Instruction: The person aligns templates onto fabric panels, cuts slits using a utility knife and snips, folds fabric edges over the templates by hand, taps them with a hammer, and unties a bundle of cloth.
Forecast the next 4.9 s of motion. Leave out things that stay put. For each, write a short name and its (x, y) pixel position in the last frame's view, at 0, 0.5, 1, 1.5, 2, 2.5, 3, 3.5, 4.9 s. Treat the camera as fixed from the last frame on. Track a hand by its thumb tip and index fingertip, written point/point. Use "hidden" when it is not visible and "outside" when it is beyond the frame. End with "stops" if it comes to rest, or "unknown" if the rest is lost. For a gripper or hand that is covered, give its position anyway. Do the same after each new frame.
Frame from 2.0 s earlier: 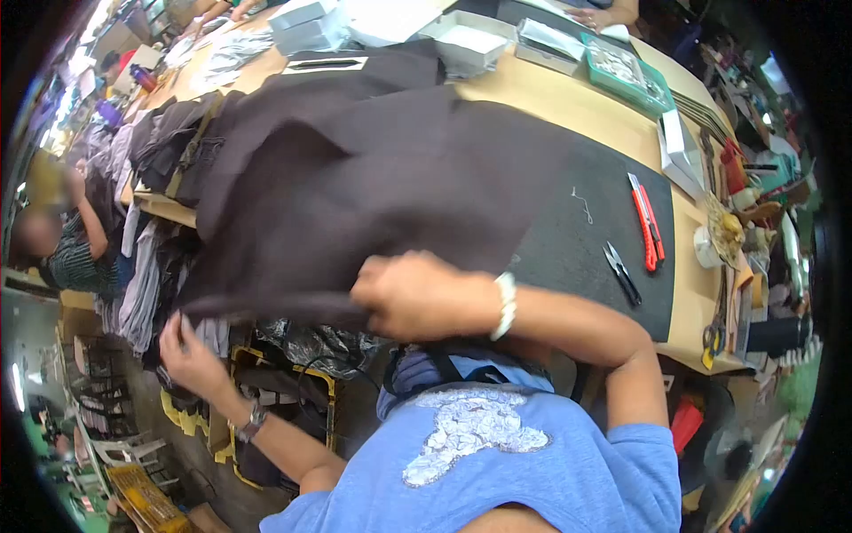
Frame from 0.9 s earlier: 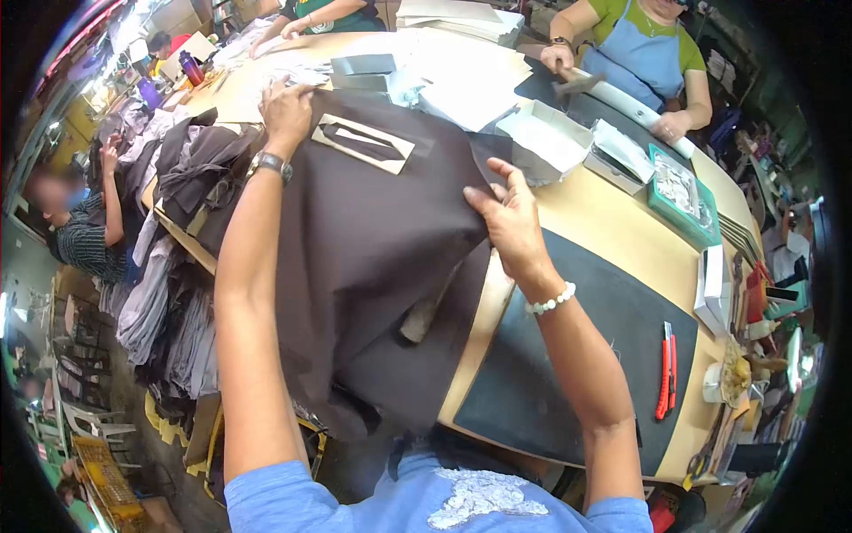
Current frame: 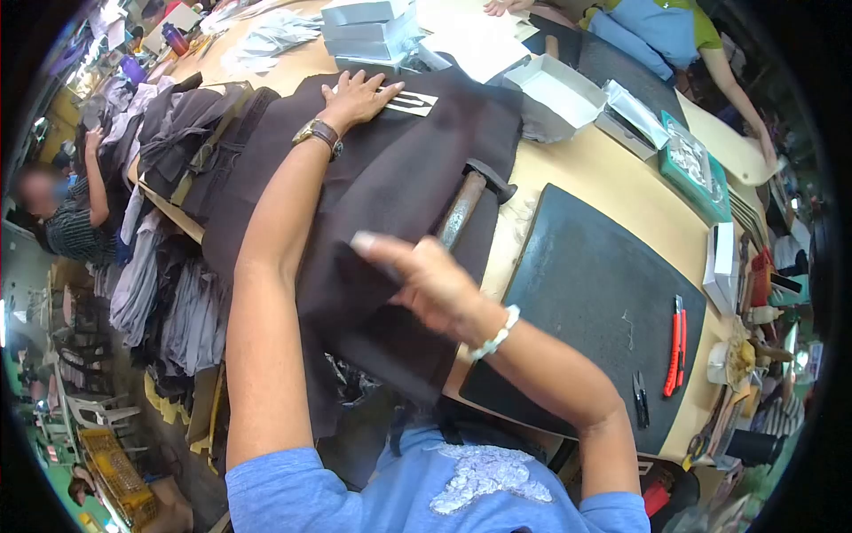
dark brown fabric panel with cream slot template: (362, 233) (368, 248) (385, 215) stops
dark brown fabric panel with cream slot template: hidden hidden hidden hidden hidden (614, 522) (614, 522) outside (210, 252)
claw hammer with wooden handle: (461, 213) (461, 213) (492, 199) (494, 208) (533, 238) (470, 199) (447, 220) stops
left hand: (389, 94)/(395, 83) (399, 91)/(380, 77) (397, 81)/(374, 77) (417, 75)/(398, 70) (436, 78)/(428, 83) (425, 93)/(417, 81) (439, 50)/(432, 25) (599, 233)/(619, 196) (134, 62)/(162, 27)
right hand: (360, 246)/(359, 249) (433, 353)/(430, 335) (469, 241)/(455, 219) (467, 251)/(455, 233) (516, 264)/(516, 249) (450, 287)/(441, 243) (624, 507)/(625, 518) outside (441, 464)/(441, 447)

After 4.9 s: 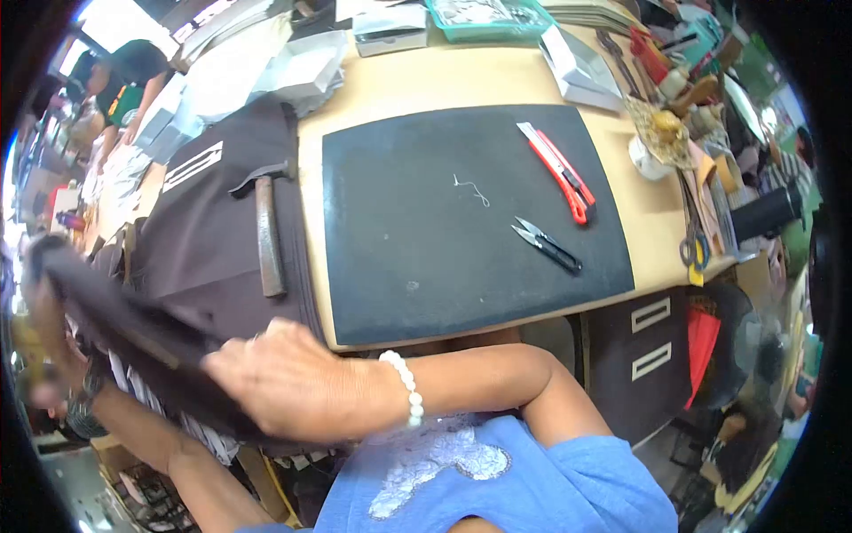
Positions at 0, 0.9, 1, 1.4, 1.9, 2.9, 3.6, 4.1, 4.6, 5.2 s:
dark brown fabric panel with cream slot template: (153, 346) (302, 277) (323, 268) (325, 251) (337, 270) stops
red utility knife: (559, 173) (559, 173) (559, 173) (559, 173) (559, 173) (499, 168) (441, 195) (442, 195) (417, 169) (451, 196)
black thread snips: (547, 245) (547, 245) (547, 245) (541, 236) (604, 253) (545, 264) stops
left hand: (47, 266)/(48, 240) (227, 128)/(226, 100) (290, 120)/(290, 94) (442, 284)/(433, 209) (508, 356)/(505, 297) (426, 203)/(380, 147) stops
right hand: (251, 393)/(236, 376) (433, 259)/(444, 231) (479, 251)/(492, 223) (521, 238)/(540, 211) (595, 258)/(603, 256) (504, 199)/(508, 164) (459, 218)/(433, 174) (459, 217)/(433, 174) (427, 174)/(407, 156) (469, 210)/(445, 184)

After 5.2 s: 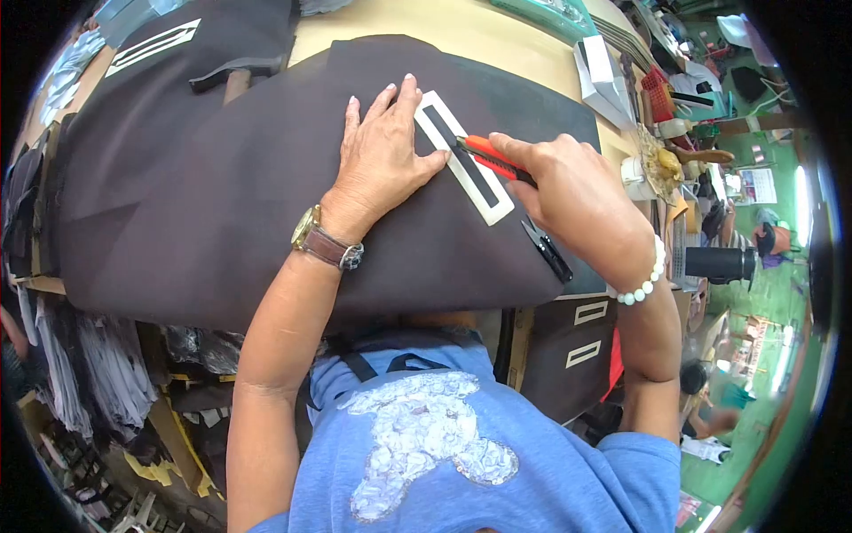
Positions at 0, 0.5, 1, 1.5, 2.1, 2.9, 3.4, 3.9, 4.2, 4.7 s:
dark brown fabric panel with cream slot template: (286, 193) (286, 193) (286, 193) (339, 221) (344, 262) (378, 267) (398, 268) (406, 271) (407, 274) (365, 269)
red utility knife: (498, 159) (533, 224) (589, 155) (578, 172) stops
black thread snips: (547, 251) (547, 251) (547, 251) (542, 237) (482, 208) (500, 232) (512, 232) (518, 224) (517, 225) (510, 261)
left hand: (443, 151)/(412, 82) (441, 153)/(410, 78) (307, 113)/(271, 83) (349, 97)/(327, 127) (428, 132)/(416, 136) (452, 165)/(446, 151) (469, 168)/(464, 151) (485, 187)/(484, 166) (490, 191)/(488, 167) (481, 190)/(476, 168)
right hand: (520, 181)/(498, 144) (555, 256)/(541, 204) (583, 171)/(591, 170) (545, 256)/(550, 230) (489, 204)/(468, 183) (512, 229)/(491, 204) (527, 213)/(513, 199) (531, 207)/(526, 201) (526, 209)/(524, 201) (523, 243)/(521, 238)

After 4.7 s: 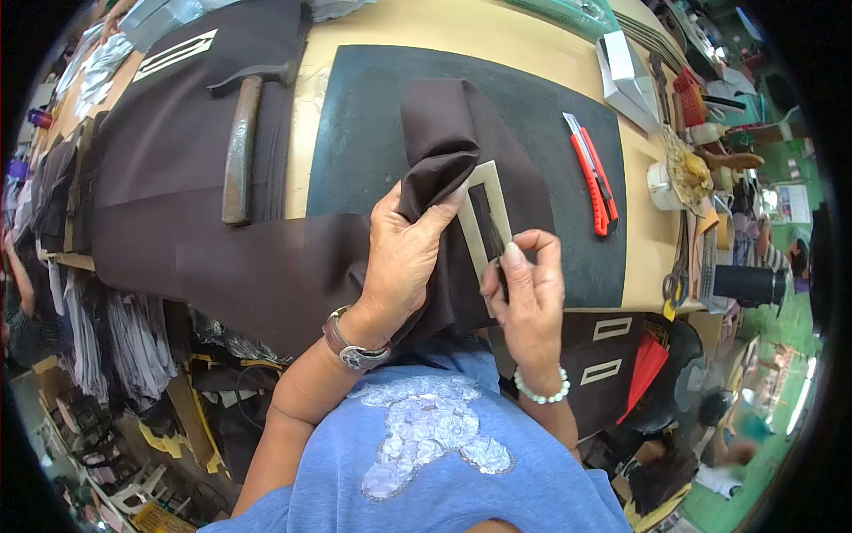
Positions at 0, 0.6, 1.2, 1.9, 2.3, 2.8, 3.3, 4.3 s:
dark brown fabric panel with cream slot template: (366, 266) (372, 274) (374, 273) (367, 274) (366, 274) (358, 234) (287, 265) (295, 207)
black thread snips: (501, 266) (504, 261) (507, 258) (500, 276) (536, 211) (550, 284) (524, 272) (497, 272)
left hand: (460, 190)/(460, 168) (478, 217)/(478, 191) (480, 215)/(480, 190) (487, 233)/(495, 204) (481, 235)/(493, 204) (248, 138)/(219, 100) (174, 200)/(193, 159) (440, 200)/(456, 192)
right hand: (510, 247)/(513, 242) (518, 244)/(524, 241) (518, 245)/(522, 241) (518, 254)/(507, 228) (499, 214)/(505, 198) (508, 276)/(517, 270) (471, 267)/(499, 245) (511, 255)/(493, 243)

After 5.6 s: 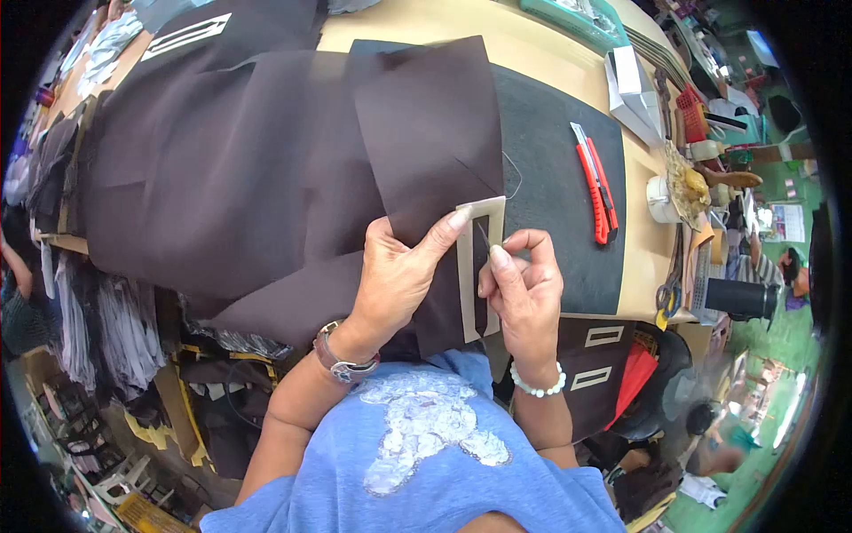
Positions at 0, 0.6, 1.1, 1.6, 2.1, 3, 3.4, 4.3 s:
dark brown fabric panel with cream slot template: (293, 193) (317, 188) (327, 179) (314, 174) (301, 162) (268, 165) (271, 175) (246, 179)
black thread snips: (493, 257) (498, 266) (504, 256) (556, 229) (570, 247) stops
left hand: (455, 219)/(459, 206) (466, 221)/(471, 221) (472, 219)/(475, 210) (457, 200)/(463, 187) (458, 205)/(464, 195) (322, 196)/(281, 161) (426, 259)/(435, 244) (404, 233)/(401, 214)
right hand: (495, 250)/(506, 244) (510, 254)/(511, 256) (511, 253)/(517, 255) (538, 224)/(554, 205) (487, 208)/(492, 202) (465, 272)/(473, 243) (462, 272)/(468, 261) (434, 229)/(459, 172)

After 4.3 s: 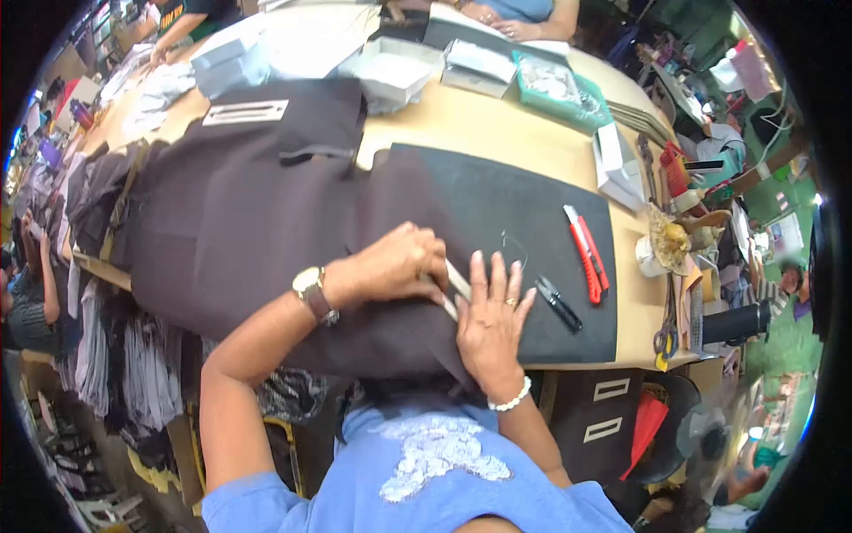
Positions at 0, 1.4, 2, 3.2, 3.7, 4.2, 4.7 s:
dark brown fabric panel with cream slot template: (313, 253) (307, 248) (370, 240) (417, 240) (413, 238) (403, 244) (386, 251)
left hand: (439, 303)/(436, 289) (473, 361)/(487, 336) (406, 302)/(407, 278) (472, 313)/(471, 300) (469, 319)/(470, 307) (455, 337)/(449, 325) (433, 349)/(417, 333)
right hand: (460, 300)/(479, 256) (443, 139)/(455, 119) (581, 248)/(602, 222) (513, 292)/(506, 275) (483, 288)/(479, 235) (456, 316)/(448, 241) (443, 325)/(436, 249)

